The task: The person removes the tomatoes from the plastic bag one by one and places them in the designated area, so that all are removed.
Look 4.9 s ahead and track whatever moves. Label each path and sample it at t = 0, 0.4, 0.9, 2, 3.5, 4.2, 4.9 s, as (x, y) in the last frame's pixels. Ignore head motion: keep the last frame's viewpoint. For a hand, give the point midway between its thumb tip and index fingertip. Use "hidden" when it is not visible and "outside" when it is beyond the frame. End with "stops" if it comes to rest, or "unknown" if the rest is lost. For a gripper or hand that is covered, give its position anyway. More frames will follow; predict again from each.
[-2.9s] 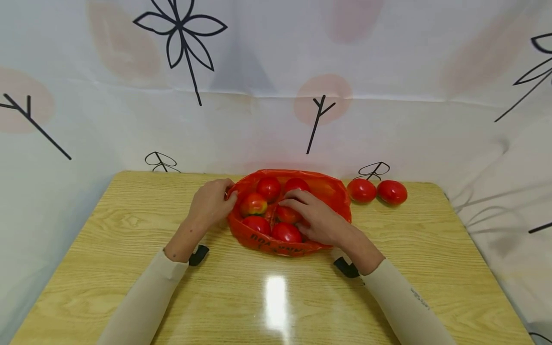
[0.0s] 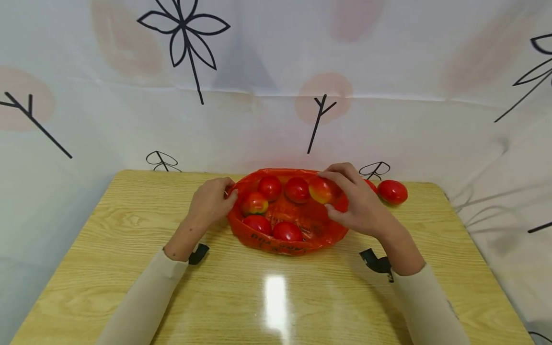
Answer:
red tomato with yellow patch: (324, 190) (334, 185) (346, 182) (375, 180) (417, 191) (427, 193) (427, 199)
right hand: (331, 193) (342, 189) (353, 186) (381, 180) (425, 193) (436, 193) (437, 197)

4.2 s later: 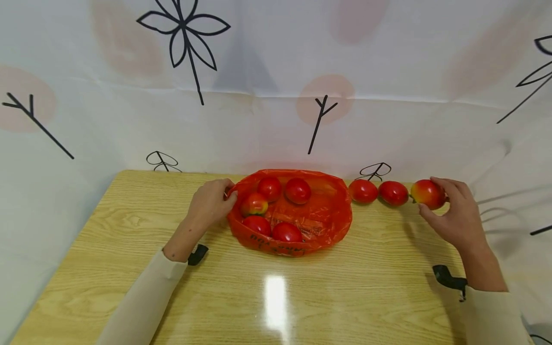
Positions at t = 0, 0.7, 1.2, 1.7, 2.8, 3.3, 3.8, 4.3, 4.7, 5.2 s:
right hand: (437, 195) (438, 198) (432, 198) (431, 197) (428, 191) (416, 187) (403, 188) (390, 190) (379, 193) (362, 200)

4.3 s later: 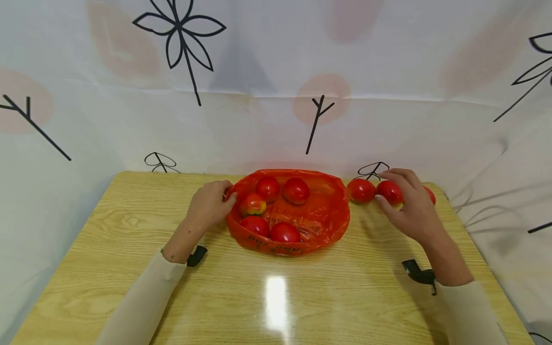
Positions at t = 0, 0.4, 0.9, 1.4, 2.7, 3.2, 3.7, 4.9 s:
right hand: (388, 189) (377, 192) (360, 199) (346, 207) (305, 225) (295, 232) (290, 238) (289, 245)

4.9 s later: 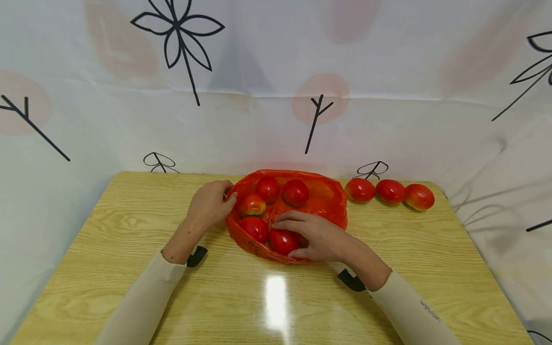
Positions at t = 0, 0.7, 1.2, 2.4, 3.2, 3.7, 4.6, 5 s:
red tomato: (284, 241) (284, 239) (285, 237) (296, 226) (307, 219) (316, 217) (339, 208) (349, 200)
right hand: (288, 245) (288, 245) (289, 243) (301, 230) (312, 222) (321, 221) (346, 210) (358, 203)

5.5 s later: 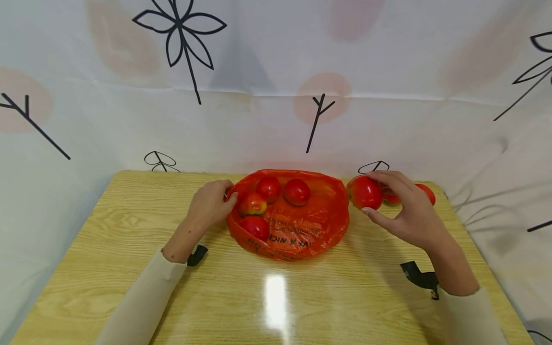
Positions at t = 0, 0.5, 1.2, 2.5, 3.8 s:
red tomato: (366, 194) (370, 193) (369, 201) (370, 210) (366, 213)
right hand: (375, 195) (378, 195) (376, 203) (377, 213) (374, 216)

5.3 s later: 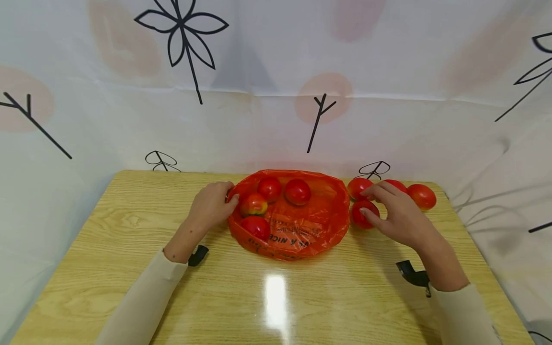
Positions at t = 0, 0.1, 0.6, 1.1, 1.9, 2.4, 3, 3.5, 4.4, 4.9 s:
red tomato: (298, 192) (298, 192) (298, 192) (298, 192) (298, 192) (298, 192) (298, 192) (298, 192) (298, 197) (299, 204)
right hand: (370, 207) (369, 206) (358, 206) (347, 205) (328, 204) (324, 205) (316, 201) (308, 198) (305, 203) (304, 206)

